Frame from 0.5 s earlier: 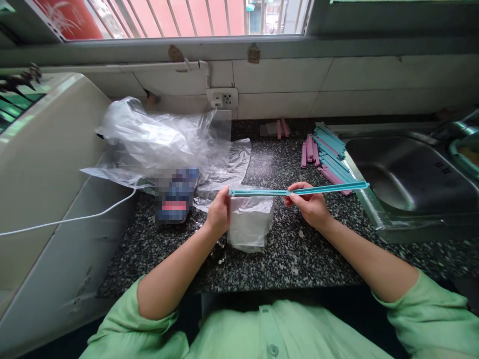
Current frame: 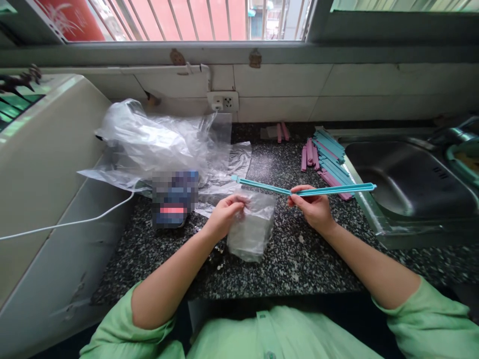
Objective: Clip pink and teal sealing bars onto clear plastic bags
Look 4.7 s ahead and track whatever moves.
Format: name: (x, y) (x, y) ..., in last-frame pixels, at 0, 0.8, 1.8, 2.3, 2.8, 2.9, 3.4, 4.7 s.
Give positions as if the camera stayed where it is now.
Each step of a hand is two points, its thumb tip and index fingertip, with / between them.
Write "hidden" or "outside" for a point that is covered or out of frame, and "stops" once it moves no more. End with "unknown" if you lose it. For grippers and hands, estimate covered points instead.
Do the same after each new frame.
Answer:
folded clear plastic bag: (251, 228) (257, 220) (253, 223) (253, 223) (253, 224) (253, 225) (254, 228) (256, 233)
teal sealing bar: (298, 192) (293, 203) (286, 204) (283, 204) (275, 206) (263, 204) (252, 203) (258, 203)
left hand: (247, 205)/(247, 203) (253, 202)/(240, 179) (247, 198)/(242, 203) (246, 198)/(240, 203) (247, 199)/(238, 208) (247, 199)/(238, 209) (248, 202)/(243, 207) (249, 201)/(244, 207)
right hand: (291, 195)/(292, 190) (282, 204)/(281, 200) (280, 209)/(282, 202) (285, 207)/(285, 205) (286, 211)/(285, 206) (286, 211)/(282, 205) (282, 210)/(273, 199) (276, 211)/(279, 214)

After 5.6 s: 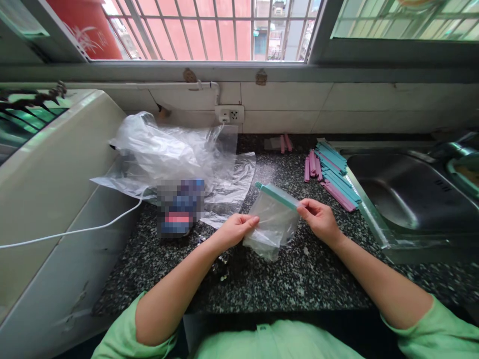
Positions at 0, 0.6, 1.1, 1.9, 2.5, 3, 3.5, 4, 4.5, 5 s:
folded clear plastic bag: (272, 223) (260, 243) (260, 231) (268, 198) (272, 153) (278, 141) stops
teal sealing bar: (278, 195) (260, 216) (257, 206) (278, 183) (284, 147) (294, 140) (294, 144) stops
clear plastic bag: hidden hidden hidden hidden hidden hidden hidden hidden (165, 157) (234, 184)
left hand: (263, 219)/(257, 236) (258, 214)/(254, 215) (250, 206)/(245, 208) (263, 215)/(259, 215) (263, 162)/(265, 161) (273, 151)/(268, 139) (269, 160)/(264, 143) (227, 162)/(232, 160) (159, 158)/(149, 139) (198, 154)/(202, 151)
right hand: (297, 208)/(297, 212) (282, 220)/(282, 219) (281, 219)/(281, 210) (291, 201)/(291, 200) (287, 163)/(287, 164) (291, 150)/(293, 153) (284, 150)/(283, 155) (239, 164)/(236, 163) (177, 149)/(179, 152) (272, 160)/(272, 171)

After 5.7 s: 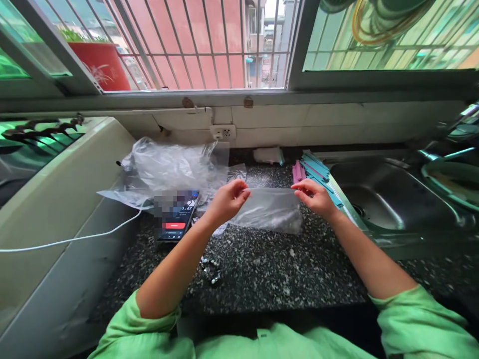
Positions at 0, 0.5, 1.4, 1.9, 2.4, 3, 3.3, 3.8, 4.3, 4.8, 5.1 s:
clear plastic bag: (268, 209) (262, 216) (271, 240) (275, 240) (276, 232) (266, 233) (264, 232) (263, 221) (262, 214) stops
left hand: (251, 194)/(247, 197) (254, 204)/(255, 199) (263, 268)/(265, 269) (264, 268)/(269, 268) (255, 249)/(266, 244) (240, 245)/(252, 246) (246, 242)/(253, 238) (248, 224)/(248, 226) (247, 222)/(236, 202) (243, 223)/(240, 205) (241, 223)/(239, 208)
right hand: (294, 193)/(290, 191) (272, 195)/(271, 196) (301, 235)/(295, 233) (282, 213)/(283, 214) (292, 212)/(294, 216) (293, 221)/(288, 220) (293, 226)/(281, 223) (287, 230)/(281, 230) (286, 226)/(287, 232) (283, 225)/(286, 229) (286, 223)/(288, 222)

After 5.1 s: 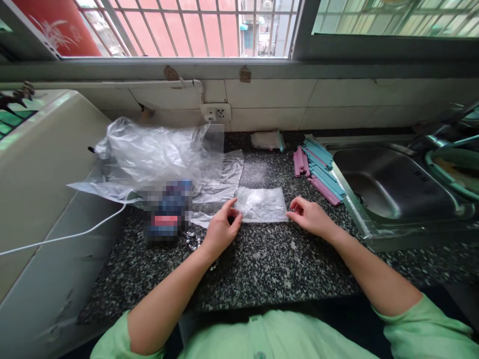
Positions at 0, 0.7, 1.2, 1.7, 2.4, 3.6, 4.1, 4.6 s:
clear plastic bag: (261, 204) (261, 206) (267, 212) (274, 253) (257, 246) (257, 240) (256, 242) (254, 238)
teal sealing bar: hidden hidden hidden hidden hidden hidden (317, 147) (324, 137)
left hand: (239, 215)/(237, 199) (249, 227)/(251, 221) (255, 221)/(258, 223) (268, 239)/(266, 238) (255, 209)/(249, 213) (257, 217)/(255, 219) (257, 216)/(254, 224) (254, 212)/(248, 220)
right hand: (287, 214)/(289, 213) (290, 215)/(291, 219) (291, 222)/(287, 212) (288, 220)/(289, 224) (276, 220)/(278, 220) (320, 164)/(316, 166) (323, 152)/(325, 152) (326, 145)/(328, 146)

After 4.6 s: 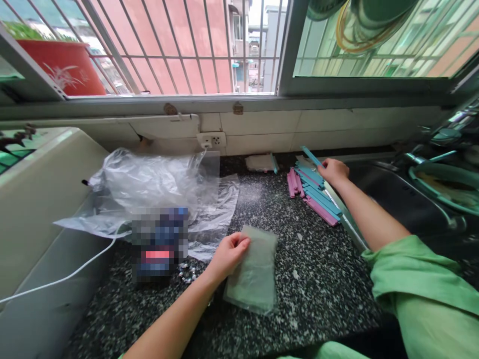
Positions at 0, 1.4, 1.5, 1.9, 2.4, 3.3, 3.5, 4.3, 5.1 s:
teal sealing bar: (313, 158) (256, 238) stops
left hand: (252, 239)/(246, 248) (245, 239)/(242, 245) (245, 242)/(244, 246) (243, 233)/(242, 235) (242, 233)/(241, 235) (230, 218)/(245, 234) (226, 218)/(243, 229) (238, 226)/(239, 239) (238, 227)/(238, 238)
right hand: (316, 165)/(318, 166) (276, 242)/(274, 253) (275, 241)/(274, 253) (285, 231)/(277, 238) (278, 249)/(277, 238) (279, 242)/(274, 239) (279, 243)/(274, 239) (282, 239)/(274, 235) (281, 239)/(275, 235)

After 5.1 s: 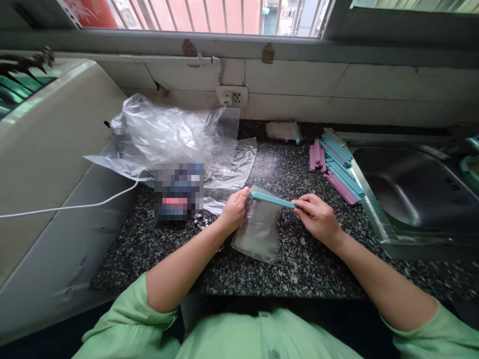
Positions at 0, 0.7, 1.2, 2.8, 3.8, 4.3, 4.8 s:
clear plastic bag: (258, 225) (256, 224) (256, 220) (256, 218) (270, 225) (271, 231) (268, 223)
teal sealing bar: (272, 199) (274, 196) (291, 194) (304, 197) (303, 199) (306, 197) (304, 202)
left hand: (254, 187)/(252, 199) (252, 185)/(252, 197) (249, 183)/(249, 196) (244, 181)/(248, 190) (264, 198)/(261, 198) (273, 211)/(272, 209) (267, 201)/(262, 197)
right hand: (296, 207)/(289, 203) (297, 204)/(293, 201) (302, 202)/(300, 198) (297, 200)/(298, 196) (291, 200)/(293, 198) (297, 197)/(297, 195) (294, 204)/(295, 201)

